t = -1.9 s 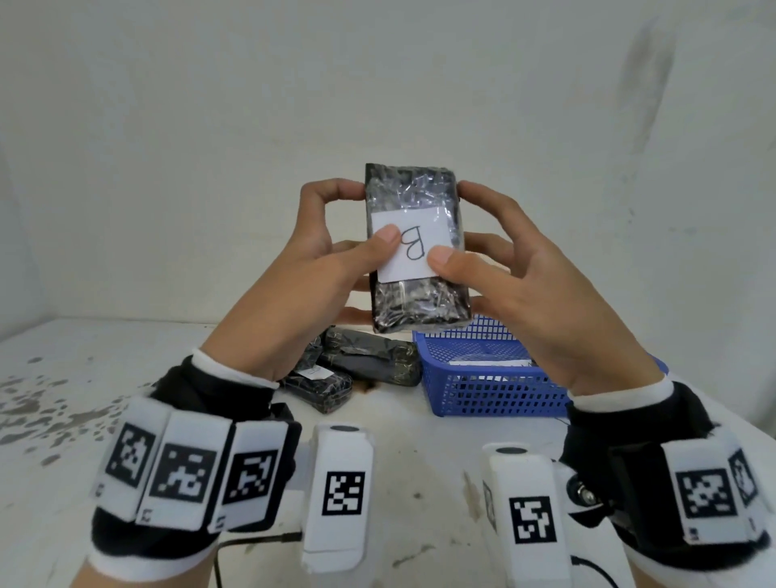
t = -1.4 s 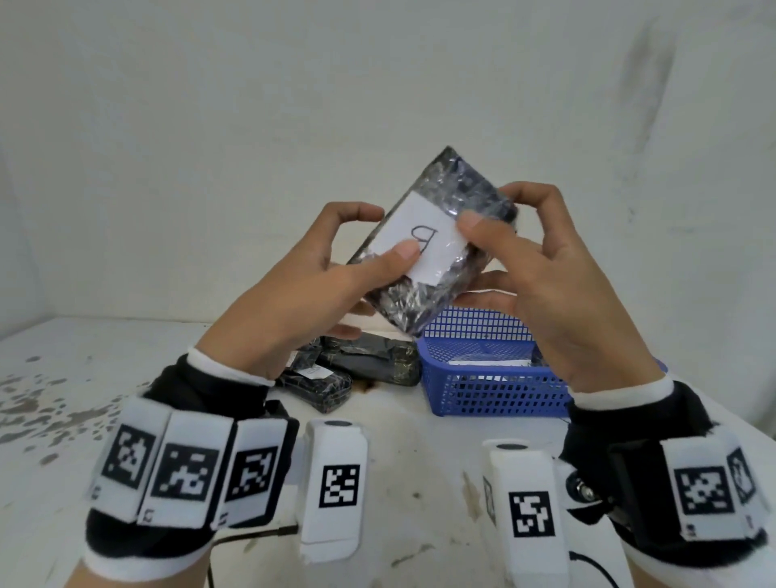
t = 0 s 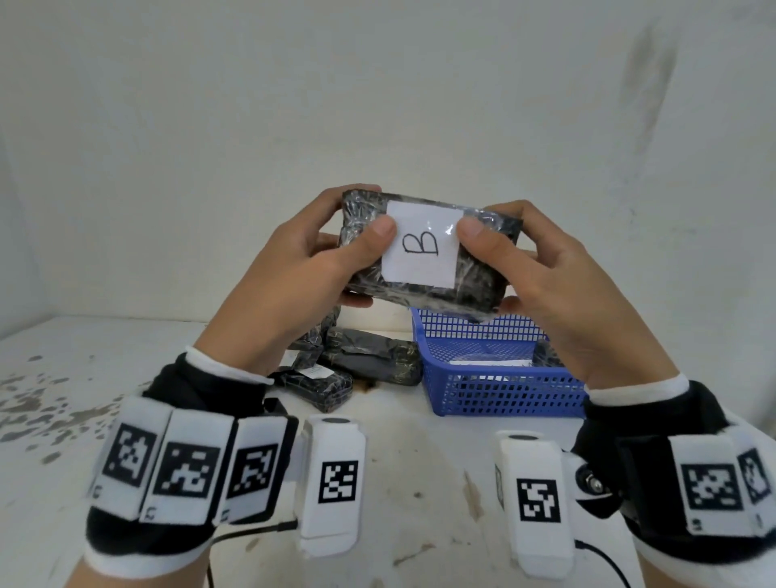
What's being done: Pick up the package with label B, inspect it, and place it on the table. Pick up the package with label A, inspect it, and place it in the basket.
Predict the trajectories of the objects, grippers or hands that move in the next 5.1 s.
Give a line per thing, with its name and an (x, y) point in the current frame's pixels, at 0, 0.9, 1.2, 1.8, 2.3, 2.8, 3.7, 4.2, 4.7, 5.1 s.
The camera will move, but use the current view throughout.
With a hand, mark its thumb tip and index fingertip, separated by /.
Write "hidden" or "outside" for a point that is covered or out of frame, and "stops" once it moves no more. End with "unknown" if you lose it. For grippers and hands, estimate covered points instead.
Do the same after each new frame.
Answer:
short black plastic-wrapped package labeled B: (428, 252) (426, 255) (471, 284) (701, 464) (668, 451) (657, 447) (674, 449) (674, 449) hidden hidden
slim black plastic-wrapped package labeled A: hidden hidden (268, 354) (268, 354) (268, 354) (268, 354) (275, 349) (329, 264) (418, 260) (424, 258)
left hand: (397, 221)/(395, 198) (401, 225)/(382, 180) (461, 257)/(422, 226) (511, 415)/(489, 398) (481, 430)/(472, 424) (440, 415)/(453, 431) (272, 349)/(246, 338) (318, 252)/(299, 256) (387, 261)/(377, 242) (397, 259)/(393, 245)
right hand: (470, 234)/(460, 236) (456, 239)/(440, 226) (473, 309)/(474, 264) (712, 455)/(707, 460) (683, 433)/(685, 453) (684, 421)/(712, 443) (398, 398)/(398, 400) (409, 297)/(404, 300) (461, 262)/(457, 228) (456, 273)/(449, 233)

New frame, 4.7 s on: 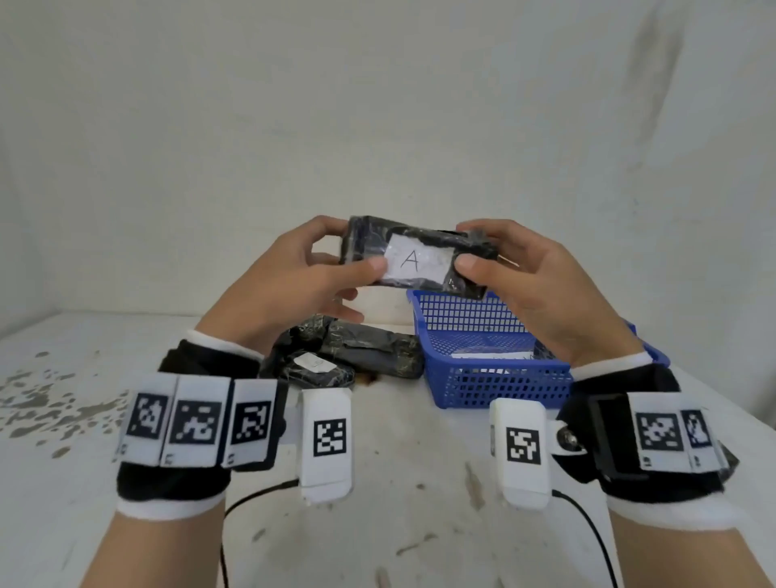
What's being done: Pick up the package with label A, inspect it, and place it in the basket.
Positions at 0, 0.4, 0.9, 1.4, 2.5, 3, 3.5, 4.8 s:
slim black plastic-wrapped package labeled A: (418, 256) (424, 254) (427, 245) (423, 245) (423, 253) (428, 265) (412, 240) (422, 256)
left hand: (387, 258)/(376, 238) (396, 256)/(393, 241) (416, 250)/(402, 231) (385, 234)/(390, 234) (424, 250)/(395, 248) (404, 218)/(400, 260) (402, 229)/(382, 223) (403, 259)/(400, 235)
right hand: (461, 258)/(457, 224) (456, 269)/(448, 229) (443, 264)/(450, 219) (450, 249)/(443, 220) (419, 268)/(445, 239) (434, 230)/(446, 242) (451, 234)/(441, 210) (416, 264)/(437, 253)

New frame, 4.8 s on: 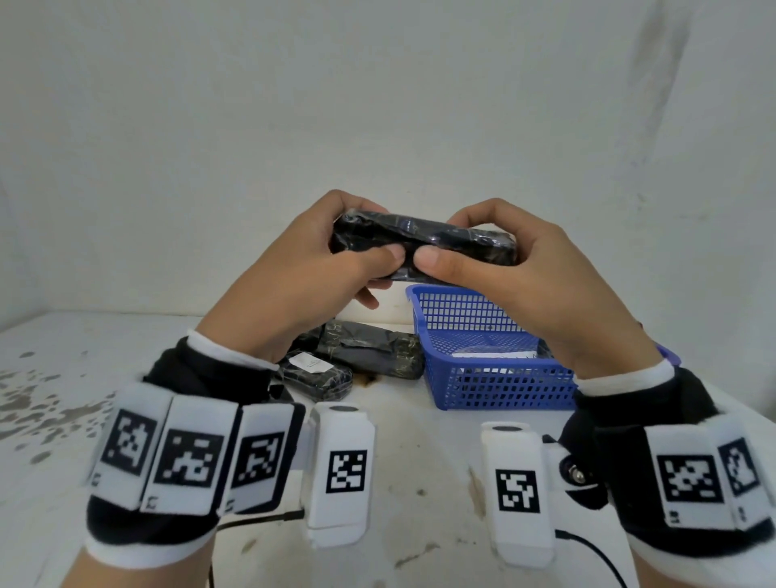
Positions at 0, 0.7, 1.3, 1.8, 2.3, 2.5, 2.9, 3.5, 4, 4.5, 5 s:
slim black plastic-wrapped package labeled A: (423, 245) (415, 242) (416, 234) (420, 229) (422, 234) (428, 241) (415, 217) (413, 232) (420, 239) (421, 227) (415, 224)
left hand: (403, 249)/(399, 224) (386, 234)/(388, 215) (375, 202)/(382, 200) (384, 212)/(391, 207) (412, 218)/(390, 217) (416, 209)/(394, 224) (394, 214)/(352, 164) (378, 230)/(386, 192) (406, 211)/(395, 213) (396, 201)/(370, 182) (369, 204)/(387, 201)
right hand: (417, 253)/(440, 242) (429, 240)/(433, 246) (466, 206)/(456, 190) (458, 219)/(448, 196) (433, 243)/(443, 209) (436, 226)/(447, 213) (465, 202)/(470, 152) (449, 227)/(453, 221) (442, 221)/(449, 231) (456, 203)/(461, 169) (454, 220)/(451, 193)

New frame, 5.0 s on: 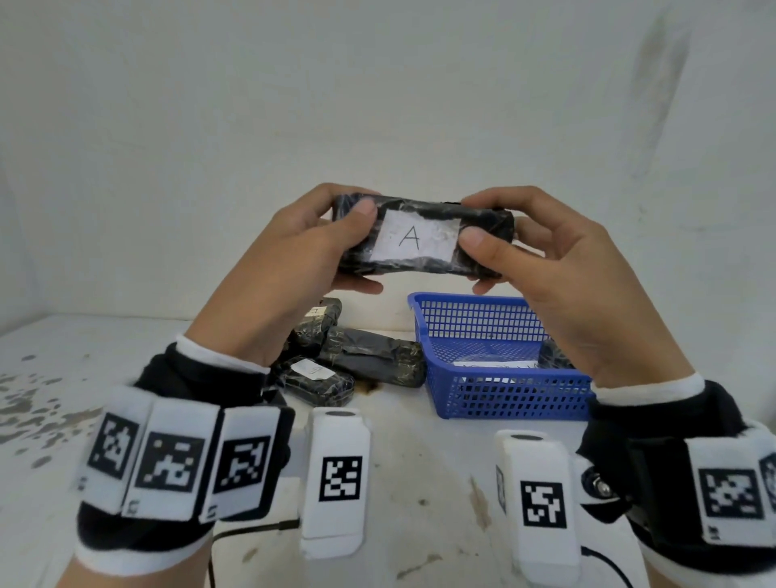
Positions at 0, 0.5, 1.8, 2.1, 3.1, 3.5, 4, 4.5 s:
slim black plastic-wrapped package labeled A: (422, 235) (432, 249) (435, 243) (439, 246) (429, 227) (434, 237) (429, 257) (434, 271)
left hand: (377, 215)/(395, 212) (413, 229)/(391, 184) (425, 236)/(423, 194) (423, 236)/(432, 212) (420, 244)/(408, 203) (422, 239)/(418, 219) (414, 223)/(411, 241) (419, 242)/(407, 258)
right hand: (461, 232)/(458, 206) (450, 246)/(475, 252) (450, 239)/(441, 209) (454, 261)/(437, 219) (431, 270)/(482, 141) (431, 256)/(435, 208) (433, 242)/(430, 227) (449, 237)/(436, 225)

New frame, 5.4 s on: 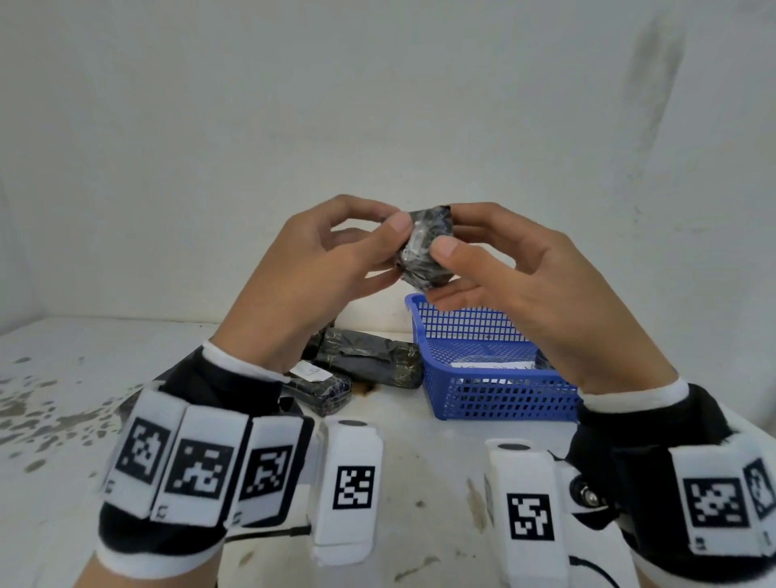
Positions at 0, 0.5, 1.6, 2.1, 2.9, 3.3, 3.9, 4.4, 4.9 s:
slim black plastic-wrapped package labeled A: (424, 247) (427, 241) (423, 279) (449, 298) (423, 239) (573, 213) (541, 315) (531, 341) (528, 343)
left hand: (407, 219)/(403, 212) (407, 232)/(395, 222) (413, 237)/(404, 257) (415, 235)/(424, 210) (394, 219)/(379, 204) (426, 236)/(415, 243) (428, 316)/(405, 313) (427, 330)/(414, 322) (432, 332)/(411, 326)
right hand: (429, 244)/(419, 225) (445, 228)/(423, 204) (430, 247)/(429, 190) (428, 244)/(420, 216) (456, 251)/(453, 215) (509, 250)/(506, 223) (537, 326)/(536, 322) (532, 355)/(531, 351) (526, 350)/(524, 344)

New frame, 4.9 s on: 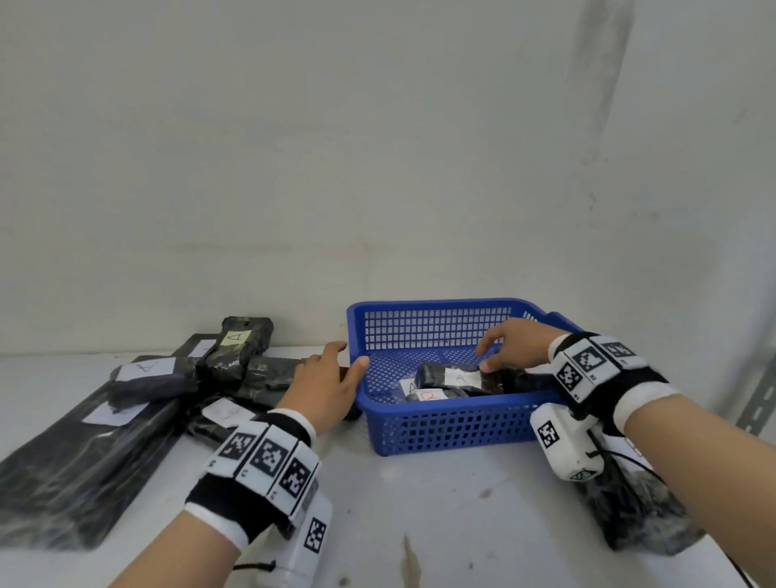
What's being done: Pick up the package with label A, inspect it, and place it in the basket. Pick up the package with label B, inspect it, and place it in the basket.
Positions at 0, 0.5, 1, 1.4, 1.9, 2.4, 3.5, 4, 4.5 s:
slim black plastic-wrapped package labeled A: (461, 379) (427, 414) stops
long dark camouflage-patterned wrapped package labeled B: (274, 381) (274, 381) (284, 384) (226, 343) (286, 363) (283, 316) (273, 348) (280, 333) (269, 326)
left hand: (366, 357)/(347, 346) (278, 402)/(289, 345) (270, 367)/(274, 349) (206, 338)/(218, 358) (226, 281)/(300, 353) (225, 292)/(215, 213) (314, 294)/(233, 247) (247, 254)/(231, 234) (222, 237)/(254, 245)
right hand: (477, 364)/(476, 355) (420, 350)/(420, 358) (423, 355)/(423, 363) (421, 348)/(420, 328) (395, 338)/(388, 286) (417, 296)/(410, 257) (345, 298)/(403, 259) (398, 259)/(402, 251) (418, 243)/(410, 222)

